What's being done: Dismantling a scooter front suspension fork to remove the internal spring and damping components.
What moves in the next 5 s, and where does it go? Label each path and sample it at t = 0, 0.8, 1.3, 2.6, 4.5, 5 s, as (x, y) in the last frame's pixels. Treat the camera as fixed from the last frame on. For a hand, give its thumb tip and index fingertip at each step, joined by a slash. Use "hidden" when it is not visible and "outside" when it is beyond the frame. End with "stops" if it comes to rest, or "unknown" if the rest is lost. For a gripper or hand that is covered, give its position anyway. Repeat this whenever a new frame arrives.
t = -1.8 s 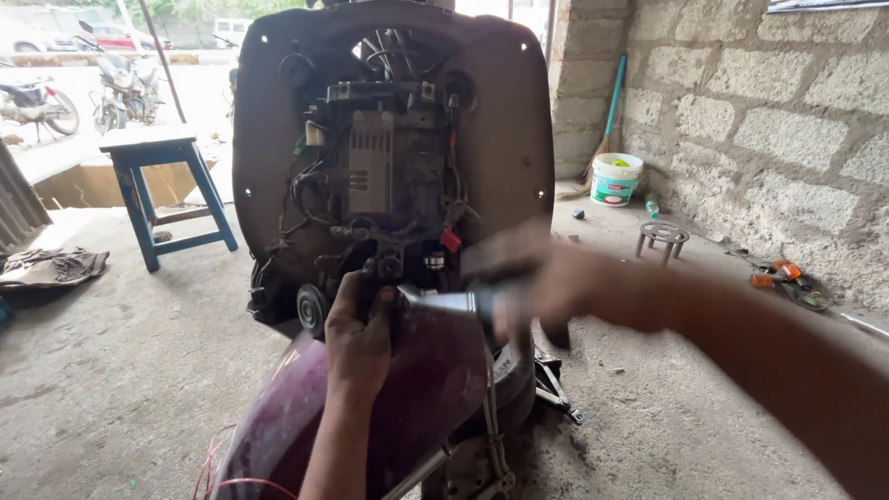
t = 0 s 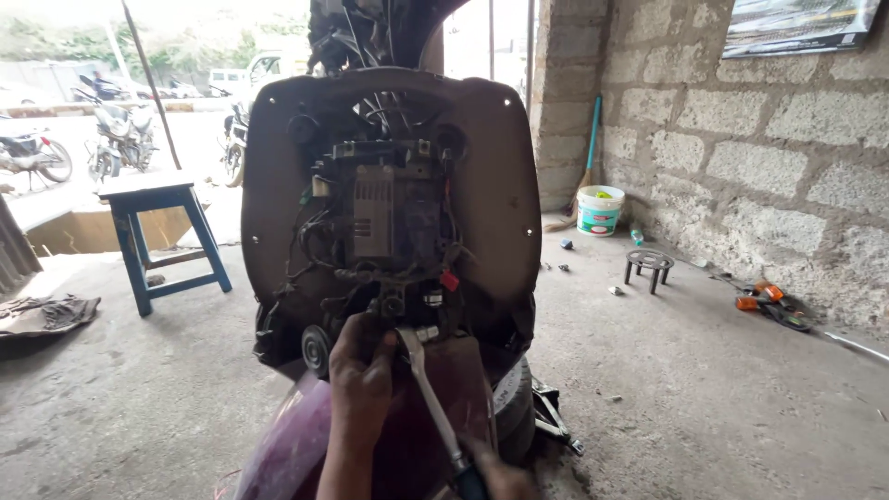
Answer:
ratchet wrench with dark grip: hidden (495, 371) (432, 434) (482, 409) hidden hidden
left hand: (392, 334)/(395, 320) (382, 314)/(396, 319) (383, 318)/(396, 317) (375, 318)/(391, 317) (389, 329)/(397, 322) (394, 328)/(408, 332)

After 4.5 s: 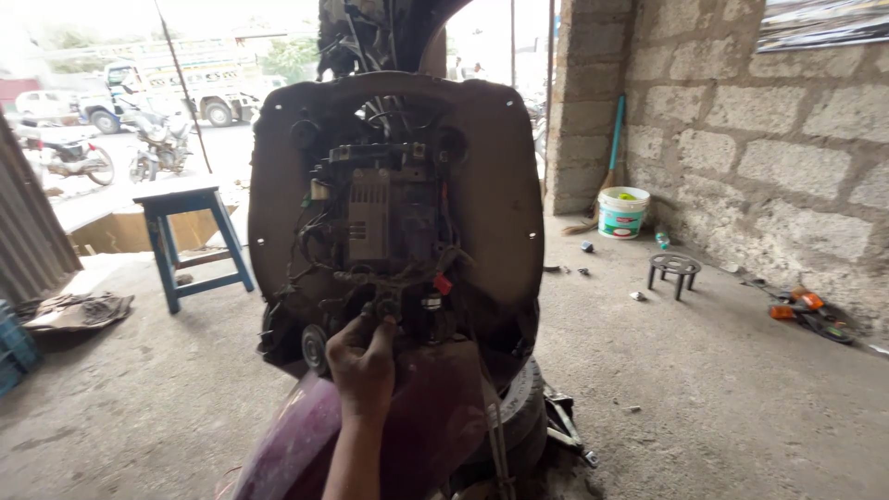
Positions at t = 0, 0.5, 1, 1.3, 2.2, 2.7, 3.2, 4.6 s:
dark rag: hidden hidden hidden hidden hidden (496, 363) (495, 369) (476, 359)

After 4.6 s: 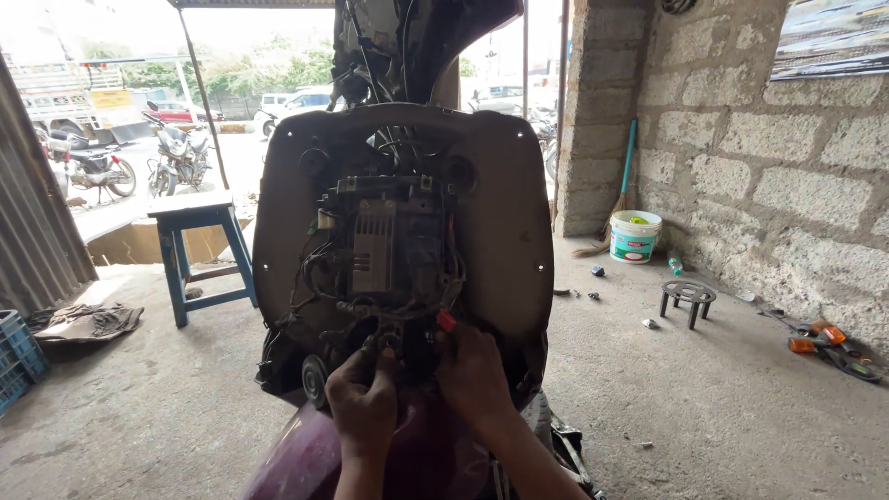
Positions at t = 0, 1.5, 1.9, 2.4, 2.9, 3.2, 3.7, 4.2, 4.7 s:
dark rag: (479, 403) (499, 415) (500, 376) (502, 363) (483, 386) (497, 362) (495, 386) (501, 374) (516, 391)
right hand: (443, 331)/(447, 328) (442, 330)/(451, 319) (488, 333)/(480, 314) (506, 324)/(492, 306) (431, 327)/(453, 303) (464, 330)/(476, 303) (446, 322)/(456, 309) (459, 326)/(477, 312) (488, 323)/(497, 321)

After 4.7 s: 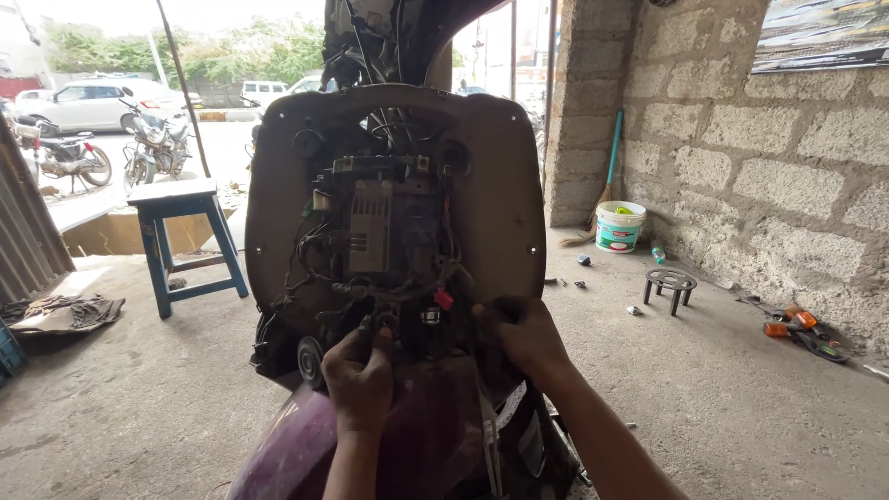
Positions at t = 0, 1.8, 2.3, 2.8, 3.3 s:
ratchet wrench with dark grip: hidden outside (466, 437) (497, 379) (479, 414)
small dark metal socket: (368, 325) (368, 315) (369, 310) stops
left hand: (384, 328)/(396, 331) (390, 319)/(391, 314) (380, 308)/(389, 310) (374, 292)/(384, 307) (380, 295)/(389, 307)
right hand: (476, 309)/(484, 308) outside (485, 478)/(483, 432) (510, 389)/(492, 358) (497, 469)/(496, 428)

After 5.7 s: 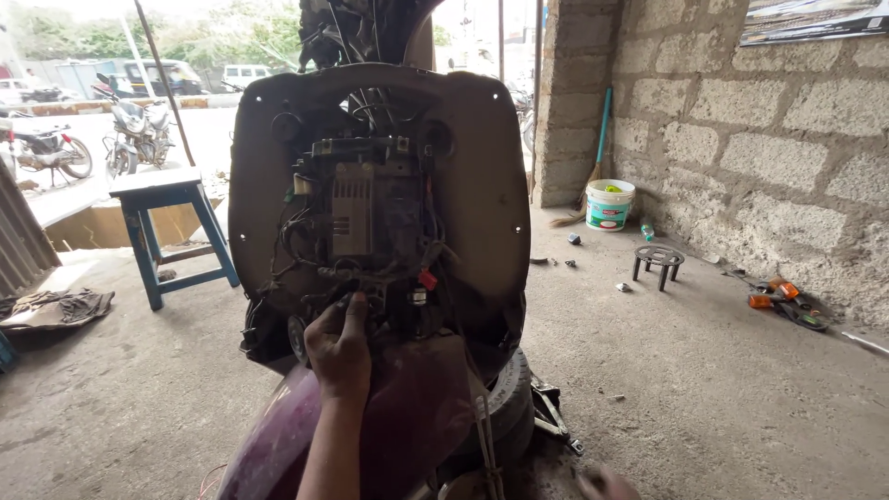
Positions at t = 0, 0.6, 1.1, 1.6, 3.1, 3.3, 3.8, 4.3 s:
small dark metal socket: (346, 301) (349, 299) (349, 300) (348, 300) (350, 300) (352, 301) (348, 310) (333, 415)
left hand: (357, 295)/(368, 293) (360, 292)/(373, 299) (360, 292)/(374, 297) (358, 293)/(372, 300) (362, 294)/(377, 300) (363, 294)/(376, 301) (363, 302)/(373, 310) (357, 394)/(347, 413)
right hand: (577, 477)/(583, 477) (417, 286)/(424, 278) (414, 284)/(424, 260) (441, 298)/(431, 300) (444, 280)/(432, 282) (428, 285)/(427, 289) (420, 289)/(422, 281) (445, 371)/(445, 358)

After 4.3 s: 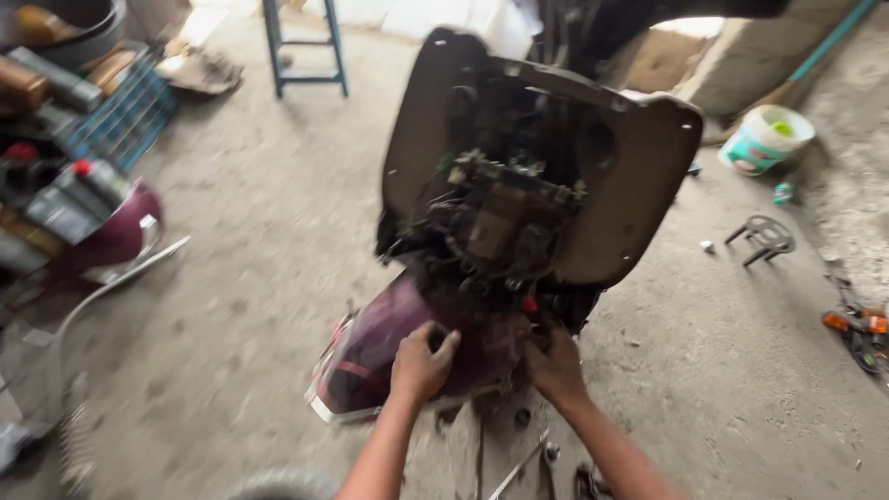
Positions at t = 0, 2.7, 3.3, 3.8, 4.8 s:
small dark metal socket: (436, 337) hidden outside outside hidden

